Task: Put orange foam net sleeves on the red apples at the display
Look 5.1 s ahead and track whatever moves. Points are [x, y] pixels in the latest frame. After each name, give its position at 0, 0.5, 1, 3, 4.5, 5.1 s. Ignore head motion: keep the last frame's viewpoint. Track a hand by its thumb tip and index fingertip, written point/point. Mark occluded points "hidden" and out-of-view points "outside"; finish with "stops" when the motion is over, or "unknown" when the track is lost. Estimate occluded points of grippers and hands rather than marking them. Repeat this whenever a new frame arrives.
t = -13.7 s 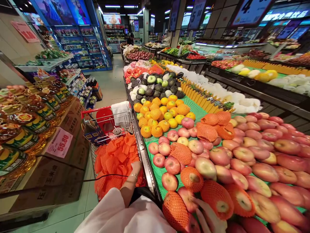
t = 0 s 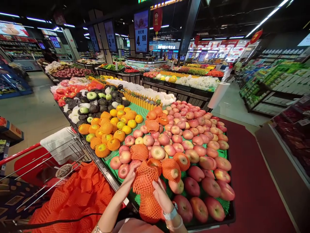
orange foam net sleeve: [145, 178] [152, 177] [150, 180] [150, 180] [142, 180] [143, 184]
red apple: [145, 180] [152, 179] [150, 182] [150, 181] [142, 180] [143, 184]
left hand: [136, 170]/[142, 165] [150, 187]/[147, 167] [135, 170]/[149, 172] [138, 171]/[145, 164] [137, 167]/[138, 167] unknown

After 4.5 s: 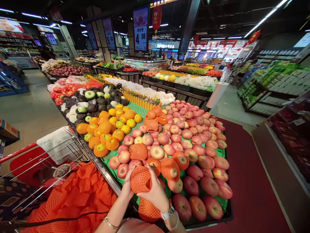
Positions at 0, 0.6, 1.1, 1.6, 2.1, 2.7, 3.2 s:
right hand: [139, 192]/[145, 165] [141, 186]/[137, 180] [147, 189]/[142, 176] [150, 184]/[144, 173] [154, 183]/[148, 171] [155, 183]/[152, 169] unknown

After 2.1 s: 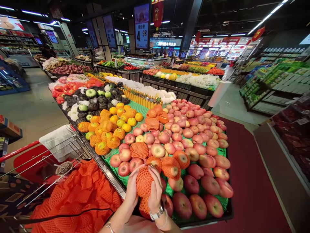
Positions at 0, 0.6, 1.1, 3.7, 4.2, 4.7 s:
orange foam net sleeve: [144, 182] [147, 181] [146, 180] [161, 117] stops
red apple: [144, 182] [147, 181] [147, 179] [161, 117] stops

